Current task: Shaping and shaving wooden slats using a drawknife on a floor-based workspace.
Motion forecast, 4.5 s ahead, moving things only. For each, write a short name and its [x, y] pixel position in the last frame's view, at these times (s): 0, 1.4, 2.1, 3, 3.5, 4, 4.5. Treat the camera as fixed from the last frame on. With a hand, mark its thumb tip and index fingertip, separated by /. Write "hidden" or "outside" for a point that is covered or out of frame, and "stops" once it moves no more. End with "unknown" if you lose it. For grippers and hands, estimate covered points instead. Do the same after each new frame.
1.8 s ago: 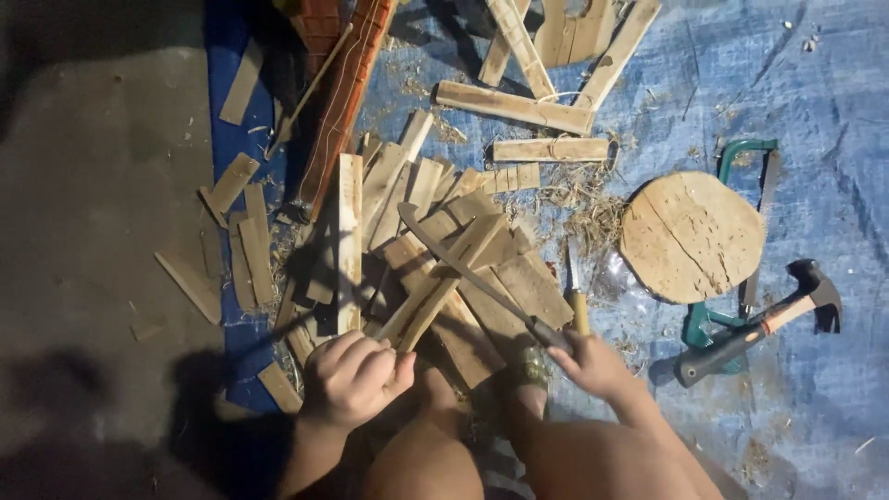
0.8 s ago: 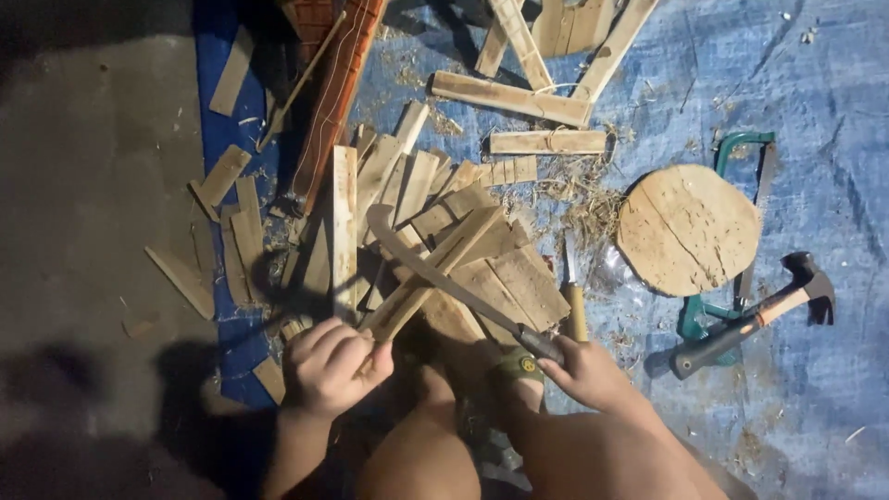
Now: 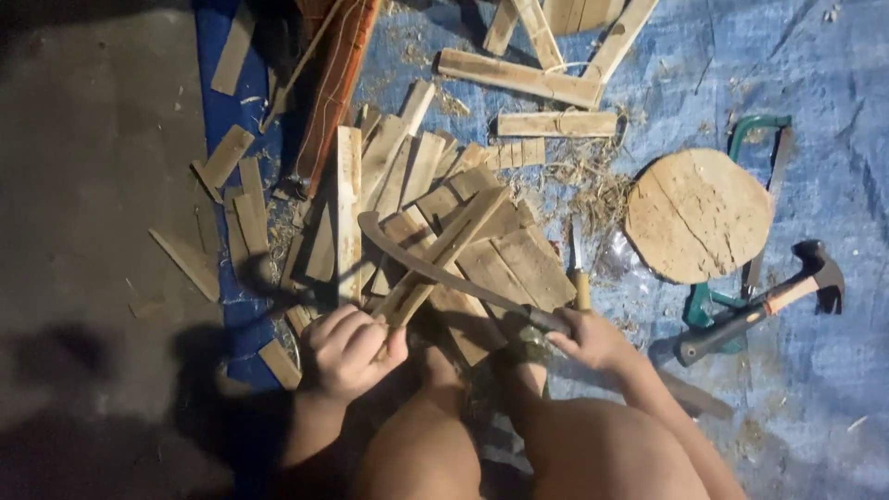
long curved machete: [469, 289] [505, 256] [484, 285] [478, 278] [515, 261] [507, 251] [515, 257]
long wooden slat with dark streak: [439, 261] [439, 265] [436, 265] [424, 262] [405, 277] [403, 264] [413, 264]
left hand: [403, 323]/[381, 336] [394, 322]/[371, 343] [396, 321]/[372, 339] [359, 305]/[345, 336] [329, 301]/[317, 336] [341, 286]/[328, 309] [345, 296]/[328, 323]
right hand: [549, 333]/[557, 319] [556, 321]/[570, 322] [546, 326]/[554, 328] [547, 341]/[561, 341] [558, 331]/[573, 332] [542, 319]/[559, 327] [546, 314]/[562, 327]

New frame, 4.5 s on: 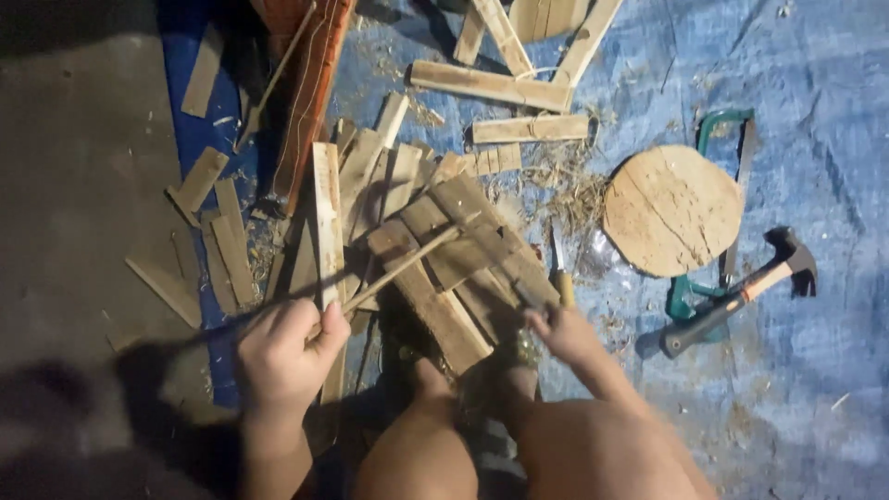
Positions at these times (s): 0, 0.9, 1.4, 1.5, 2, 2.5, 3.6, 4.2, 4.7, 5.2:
long curved machete: [497, 261] [481, 286] [454, 298] [453, 303] [449, 305] [467, 297] [535, 236] [517, 249] [523, 246] [515, 237]
long wooden slat with dark streak: [396, 271] [412, 288] [411, 288] [410, 285] [413, 284] [410, 283] [321, 239] [330, 216] [326, 229] [326, 229]
short flat wood piece: [464, 257] [464, 257] [464, 257] [464, 257] [464, 257] [464, 257] [464, 257] [464, 257] [499, 225] [502, 212]
left hand: [328, 307]/[312, 335] [367, 334]/[336, 370] [372, 345]/[351, 369] [372, 340]/[350, 367] [379, 342]/[354, 369] [374, 344]/[349, 370] [229, 304]/[253, 310] [365, 275]/[341, 262] [450, 282]/[452, 246] [459, 249]/[446, 240]
right hand: [530, 316]/[546, 327] [526, 339]/[538, 352] [525, 354]/[530, 349] [529, 365]/[532, 353] [530, 359]/[534, 348] [522, 346]/[529, 346] [553, 308]/[550, 327] [543, 319]/[549, 338] [542, 320]/[549, 341] [548, 303]/[547, 318]

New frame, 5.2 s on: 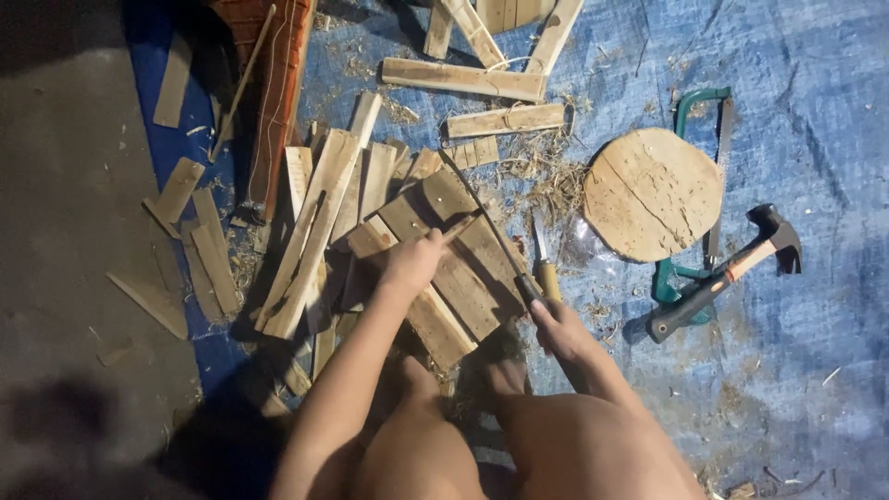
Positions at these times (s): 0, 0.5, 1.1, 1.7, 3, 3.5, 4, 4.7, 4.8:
long curved machete: [497, 236] [530, 198] [515, 205] [504, 237] [480, 227] [483, 226] [533, 155] [535, 155] [530, 197]
short flat wood piece: [456, 229] [450, 239] [451, 244] [450, 243] [443, 246] [446, 247] [448, 240] stops
left hand: [441, 252]/[427, 244] [433, 249]/[428, 246] [438, 255]/[427, 244] [434, 252]/[426, 248] [430, 251]/[424, 244] [427, 249]/[429, 242] [433, 249]/[427, 246] [423, 246]/[423, 240] [427, 244]/[425, 239]
right hand: [534, 302]/[535, 316] [552, 279]/[549, 290] [545, 277]/[541, 294] [521, 286]/[531, 297] [508, 288]/[518, 305] [508, 286]/[516, 290] [546, 261]/[547, 275] [547, 258]/[544, 273] [535, 261]/[536, 265]

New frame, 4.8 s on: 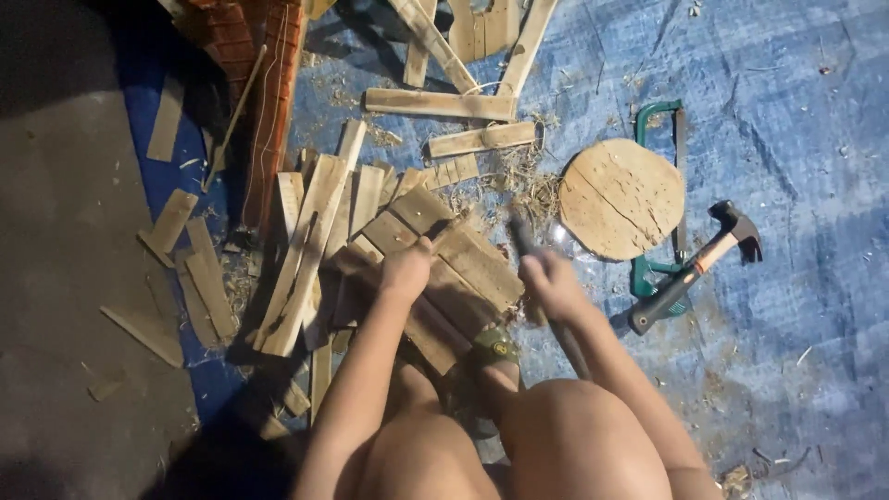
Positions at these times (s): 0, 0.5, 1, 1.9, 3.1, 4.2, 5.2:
long curved machete: [514, 201] [495, 202] [478, 230] [521, 169] [500, 247] [473, 228] [516, 221]
right hand: [522, 259]/[524, 265] [520, 267]/[521, 295] [499, 283]/[508, 292] [546, 255]/[538, 275] [515, 282]/[519, 300] [495, 286]/[513, 300] [519, 268]/[525, 278]

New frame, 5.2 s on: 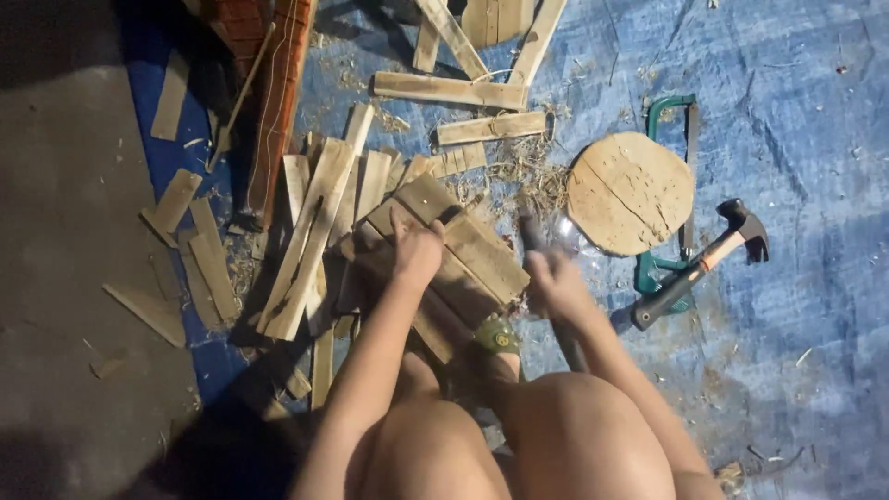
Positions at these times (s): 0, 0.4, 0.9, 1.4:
long curved machete: [525, 208] [517, 214] [491, 217] [487, 211]
right hand: [527, 256]/[531, 266] [529, 259]/[529, 279] [517, 266]/[519, 291] [507, 267]/[519, 289]

